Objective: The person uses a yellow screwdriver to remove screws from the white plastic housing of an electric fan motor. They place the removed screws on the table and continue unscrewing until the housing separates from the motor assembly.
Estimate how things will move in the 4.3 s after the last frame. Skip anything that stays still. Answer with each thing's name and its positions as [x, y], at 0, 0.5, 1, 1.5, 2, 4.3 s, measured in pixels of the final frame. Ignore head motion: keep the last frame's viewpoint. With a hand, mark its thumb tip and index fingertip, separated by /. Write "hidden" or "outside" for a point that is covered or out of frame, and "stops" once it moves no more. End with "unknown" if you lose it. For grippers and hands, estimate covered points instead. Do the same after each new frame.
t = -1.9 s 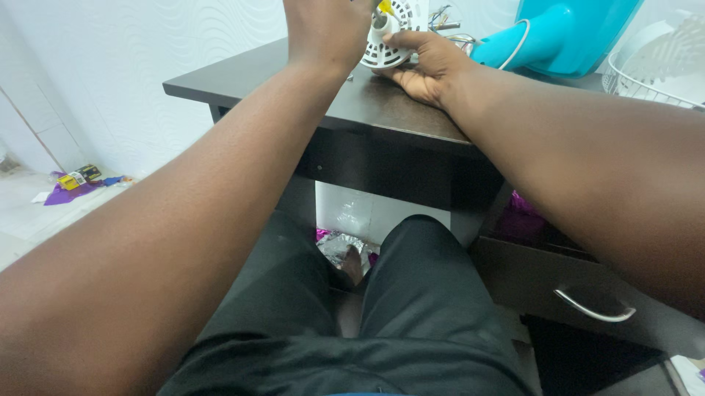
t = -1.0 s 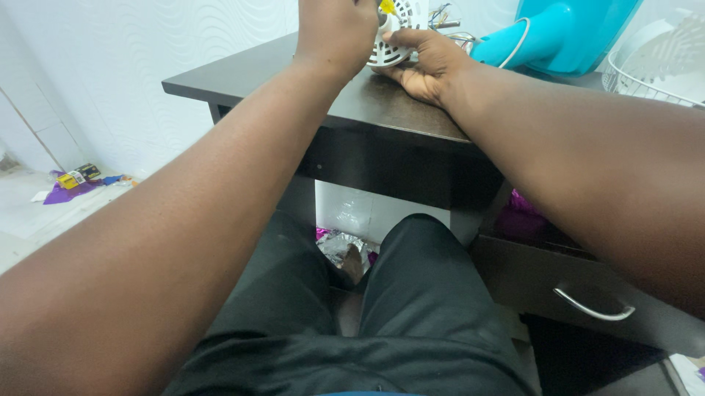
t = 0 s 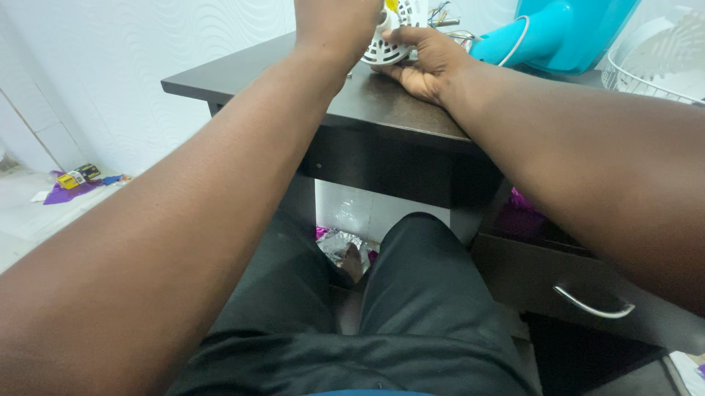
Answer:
left hand: outside/[375, 8] [366, 2]/[367, 20] [381, 11]/[376, 18] [372, 17]/[365, 16] [369, 1]/[365, 7] unknown

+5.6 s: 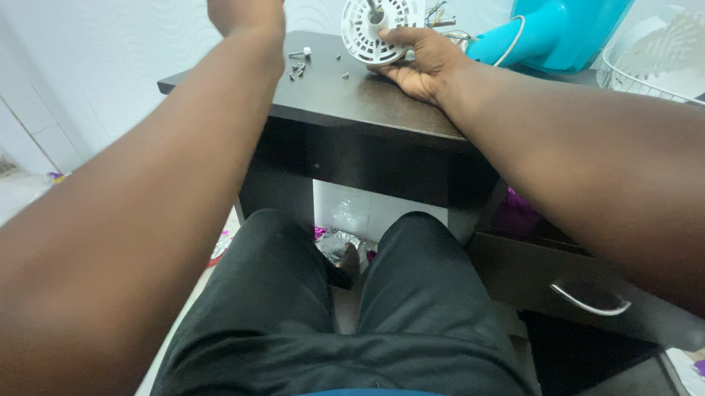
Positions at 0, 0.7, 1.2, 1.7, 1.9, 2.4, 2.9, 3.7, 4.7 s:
yellow screwdriver: hidden [266, 66] [262, 77] [263, 81] [263, 81] [266, 80] [289, 83] [291, 69] [298, 69]
left hand: outside [275, 45]/[278, 59] [299, 63]/[275, 65] [301, 60]/[297, 62] [304, 63]/[297, 61] [301, 52]/[287, 63] [353, 36]/[338, 6] [351, 20]/[339, 16] [356, 3]/[335, 8]
right hand: [386, 33]/[385, 24] [386, 34]/[386, 28] [384, 33]/[383, 23] [385, 31]/[384, 23] [385, 33]/[385, 26] [385, 32]/[384, 22] [392, 23]/[385, 20] [392, 19]/[391, 18] [397, 13]/[386, 18]

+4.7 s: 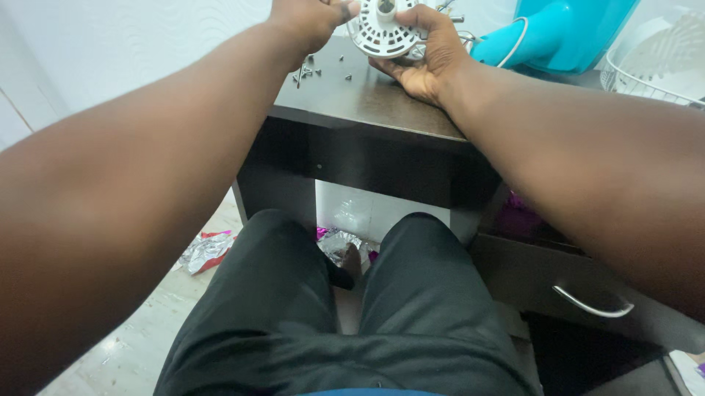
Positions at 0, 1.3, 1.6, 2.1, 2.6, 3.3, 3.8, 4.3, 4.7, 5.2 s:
yellow screwdriver: [301, 73] hidden hidden hidden hidden hidden hidden hidden hidden [314, 36]
left hand: [359, 6]/[338, 11] [363, 9]/[353, 7] [368, 6]/[355, 6] [360, 18]/[362, 13] [359, 12]/[353, 11] [366, 14]/[348, 10] [367, 18]/[345, 10] [360, 22]/[347, 8] [358, 22]/[358, 17] [318, 13]/[308, 1]

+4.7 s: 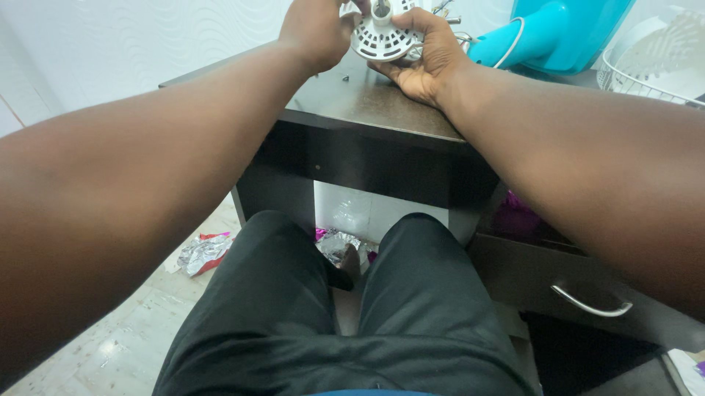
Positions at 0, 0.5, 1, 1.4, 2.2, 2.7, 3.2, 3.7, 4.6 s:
yellow screwdriver: hidden [312, 37] [297, 7] [299, 8] [321, 15] [322, 16] stops
left hand: [356, 23]/[356, 18] [316, 14]/[307, 3] outside outside outside/[312, 23] outside/[312, 19] [330, 9]/[320, 22] [338, 14]/[325, 14] [339, 19]/[320, 7]

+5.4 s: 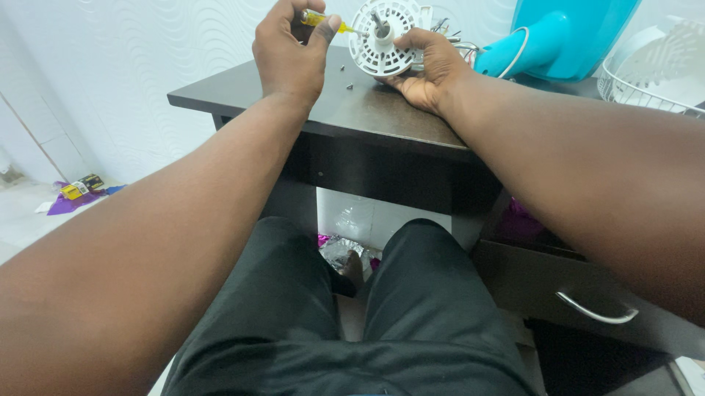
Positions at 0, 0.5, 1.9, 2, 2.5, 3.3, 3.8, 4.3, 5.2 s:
yellow screwdriver: [332, 23] [332, 17] [327, 13] [332, 24] [334, 20] [326, 16] [322, 21] [326, 21] [339, 46]
left hand: [335, 19]/[320, 12] outside/[314, 4] [309, 1]/[312, 1] outside/[321, 6] [323, 8]/[315, 10] [309, 10]/[308, 5] [304, 11]/[300, 7] [308, 10]/[300, 8] [336, 8]/[325, 29]

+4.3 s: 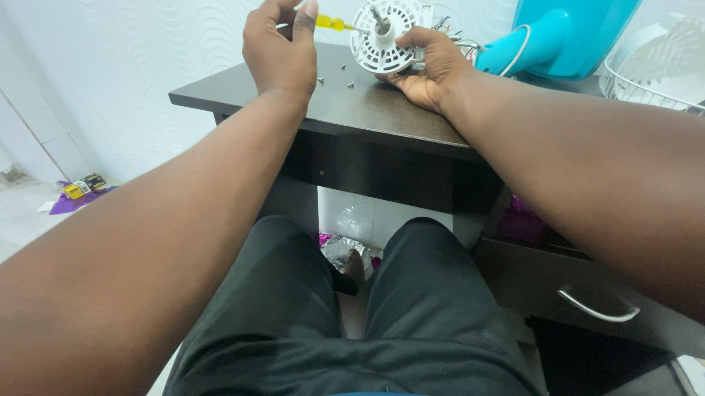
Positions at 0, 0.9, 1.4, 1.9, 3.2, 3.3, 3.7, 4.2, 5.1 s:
yellow screwdriver: [326, 22] [339, 46] [323, 26] [326, 20] [329, 24] [330, 23] [332, 24] [333, 27] [335, 21]
left hand: [308, 10]/[301, 8] [336, 8]/[325, 29] outside/[302, 25] [312, 1]/[304, 19] [318, 0]/[307, 17] [319, 0]/[308, 20] [321, 3]/[309, 24] [320, 7]/[310, 24] [322, 9]/[317, 8]

